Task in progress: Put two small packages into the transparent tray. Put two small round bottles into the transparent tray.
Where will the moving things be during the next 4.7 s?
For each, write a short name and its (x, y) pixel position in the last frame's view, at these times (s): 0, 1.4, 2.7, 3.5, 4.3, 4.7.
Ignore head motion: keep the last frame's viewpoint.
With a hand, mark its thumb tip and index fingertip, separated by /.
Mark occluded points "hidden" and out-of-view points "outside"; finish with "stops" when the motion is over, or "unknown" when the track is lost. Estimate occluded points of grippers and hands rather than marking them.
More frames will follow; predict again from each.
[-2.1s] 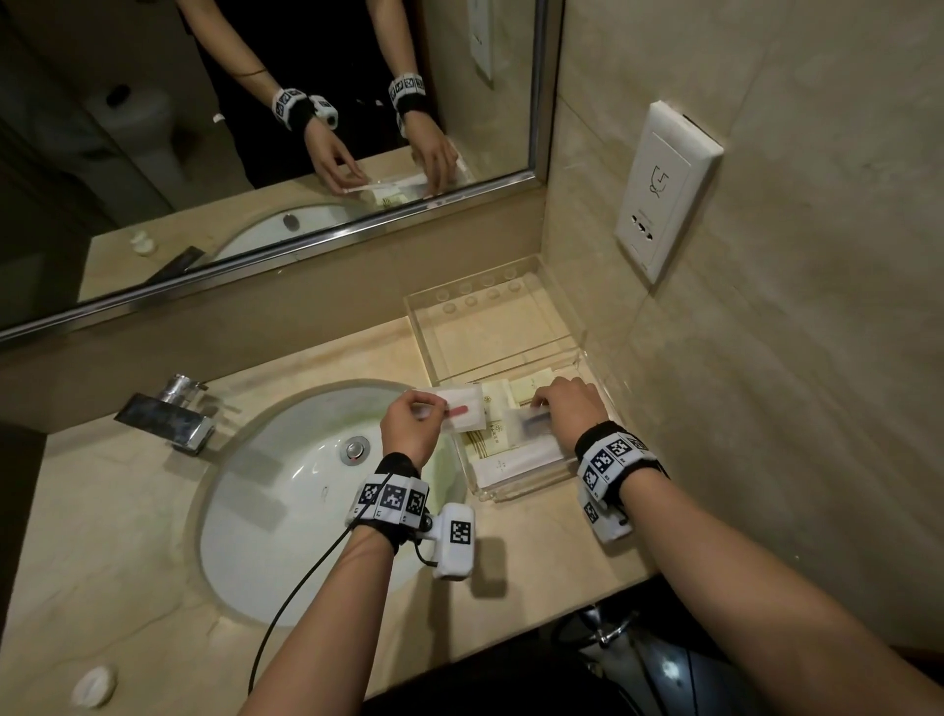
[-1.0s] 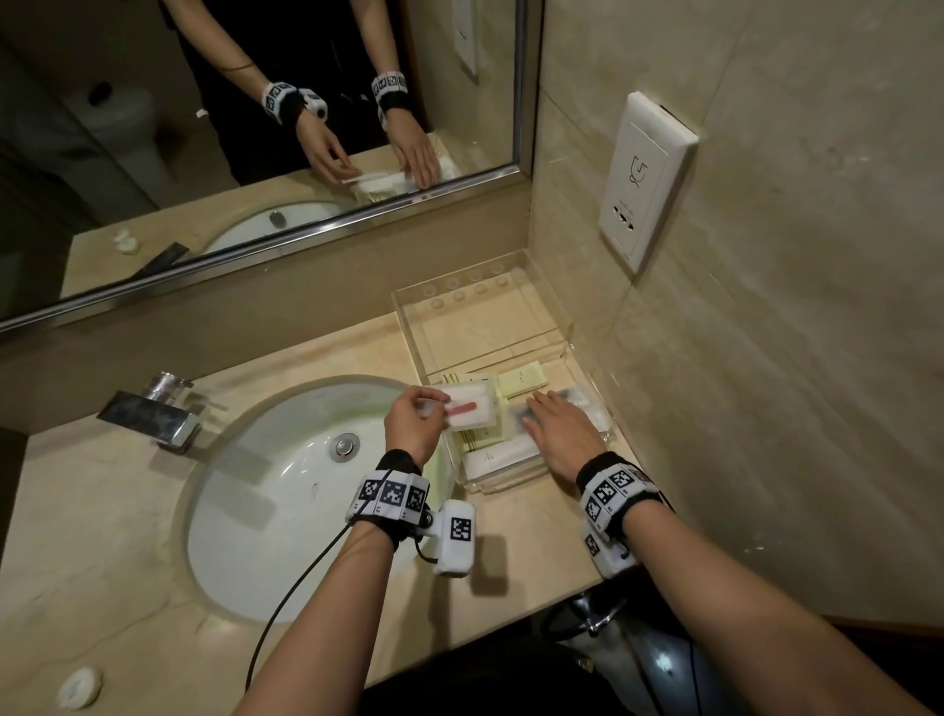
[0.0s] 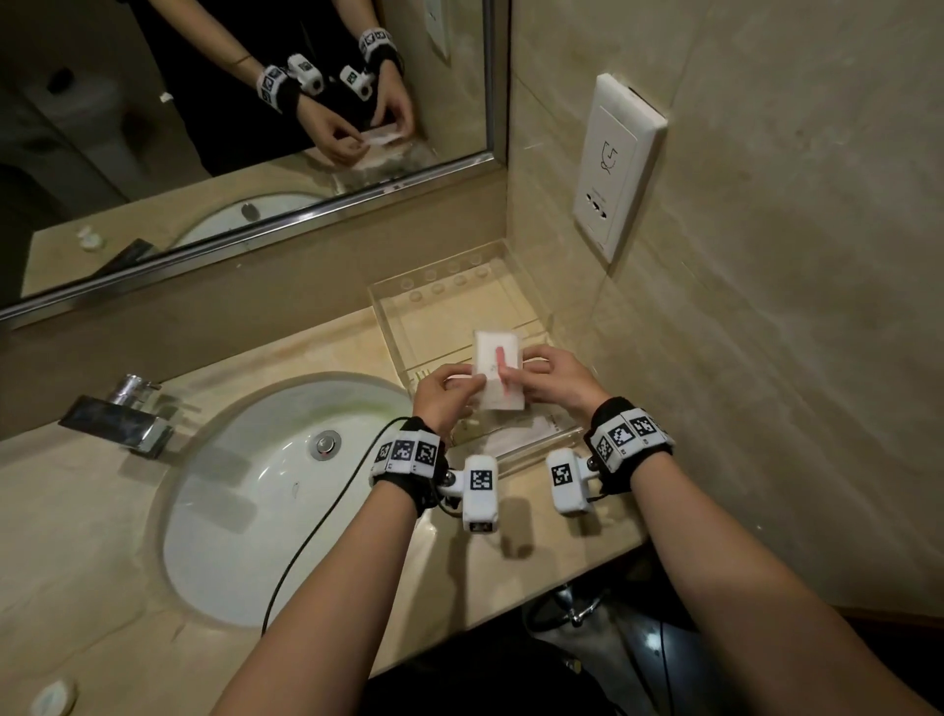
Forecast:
white packet with red stick: (499, 369) (513, 395) (517, 400) hidden hidden hidden
left hand: (483, 381)/(479, 374) (481, 408)/(487, 400) (464, 417)/(466, 381) (420, 406)/(421, 398) outside outside
right hand: (503, 370)/(512, 359) (525, 389)/(514, 364) (504, 411)/(503, 378) (469, 389)/(472, 371) (60, 666)/(55, 653) outside/(18, 711)

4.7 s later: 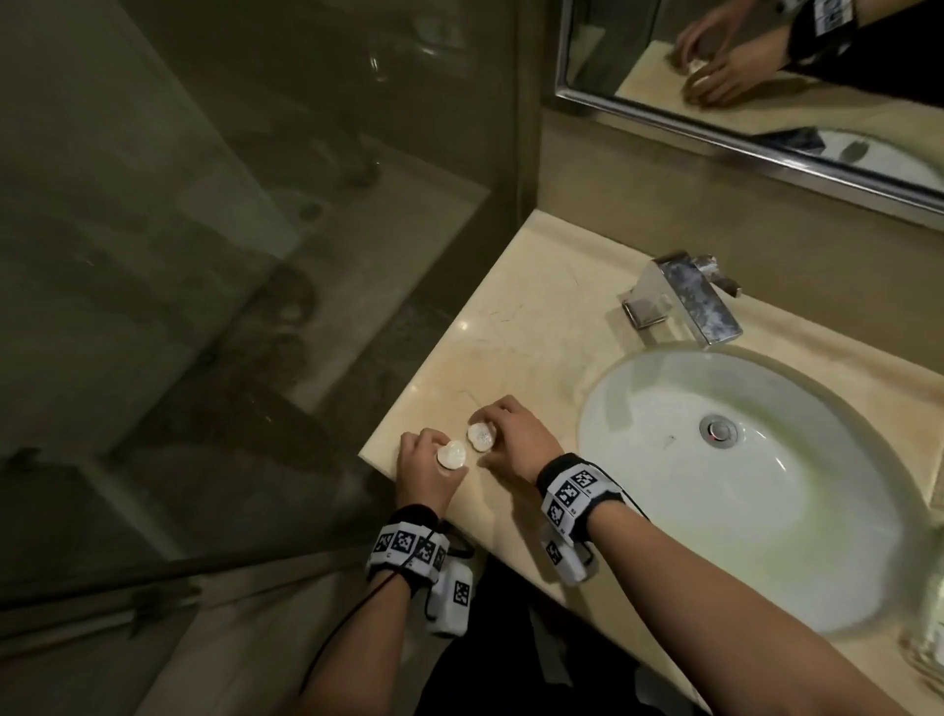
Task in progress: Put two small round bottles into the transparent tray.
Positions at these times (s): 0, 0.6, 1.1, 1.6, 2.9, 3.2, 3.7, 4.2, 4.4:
small round white bottle: (451, 455) (664, 412) outside outside outside outside outside outside outside
small round white bottle: (481, 435) (665, 420) outside outside outside outside outside outside outside
left hand: (467, 478)/(450, 448) (631, 426)/(629, 390) outside outside outside outside outside outside outside
right hand: (482, 466)/(474, 427) (648, 443)/(675, 409) outside outside outside outside outside outside outside

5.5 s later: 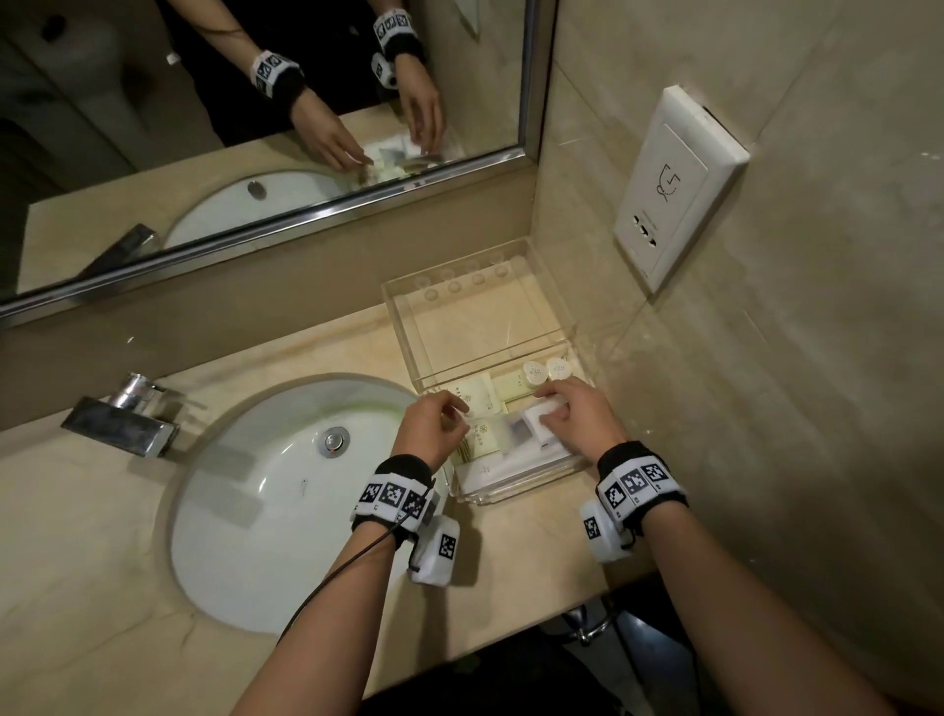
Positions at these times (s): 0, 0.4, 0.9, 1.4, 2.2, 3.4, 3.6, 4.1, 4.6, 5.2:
left hand: (463, 422)/(467, 412) (506, 444)/(509, 413) (510, 433)/(525, 408) (444, 429)/(462, 396) (482, 419)/(495, 396) (539, 423)/(540, 389) (515, 436)/(509, 422) (500, 463)/(491, 426) (505, 451)/(522, 417) (448, 440)/(473, 397)
right hand: (545, 420)/(538, 396) (541, 423)/(547, 390) (562, 428)/(554, 394) (546, 416)/(538, 389) (545, 426)/(555, 390) (578, 416)/(568, 389) (566, 431)/(563, 427) (539, 447)/(534, 400) (542, 442)/(545, 397) (525, 430)/(524, 398)

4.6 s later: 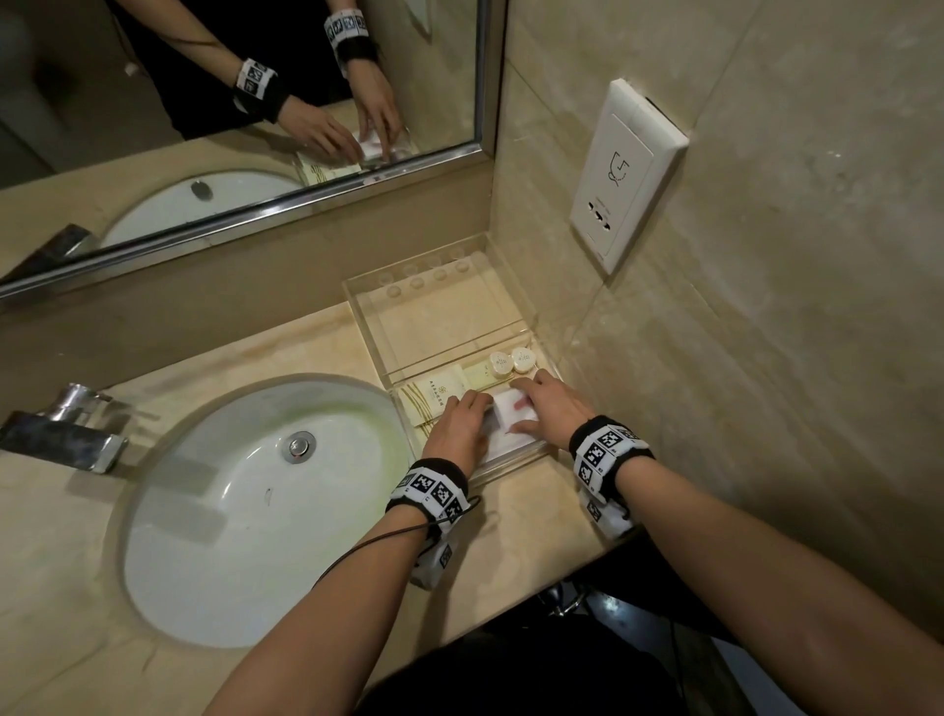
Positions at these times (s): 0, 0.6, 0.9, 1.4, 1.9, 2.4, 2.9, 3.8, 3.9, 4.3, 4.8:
transparent tray: (481, 412) (481, 412) (481, 412) (481, 412) (485, 414) (483, 410) (477, 398) (463, 361) (462, 356) (449, 325) (439, 310)
left hand: (477, 439)/(492, 405) (420, 433)/(443, 389) (456, 457)/(452, 439) (434, 454)/(432, 443) (431, 478)/(416, 473) (426, 480)/(419, 458) (426, 468)/(416, 450) (409, 420)/(400, 404) (407, 412)/(399, 399) (411, 390)/(400, 393) (394, 395)/(402, 386)
right hand: (512, 428)/(512, 384) (496, 417)/(492, 387) (510, 408)/(507, 382) (525, 401)/(533, 380) (539, 450)/(556, 463) (541, 437)/(548, 436) (537, 418)/(543, 412) (518, 383)/(523, 382) (514, 377)/(519, 375) (499, 353)/(498, 351) (497, 349)/(495, 345)

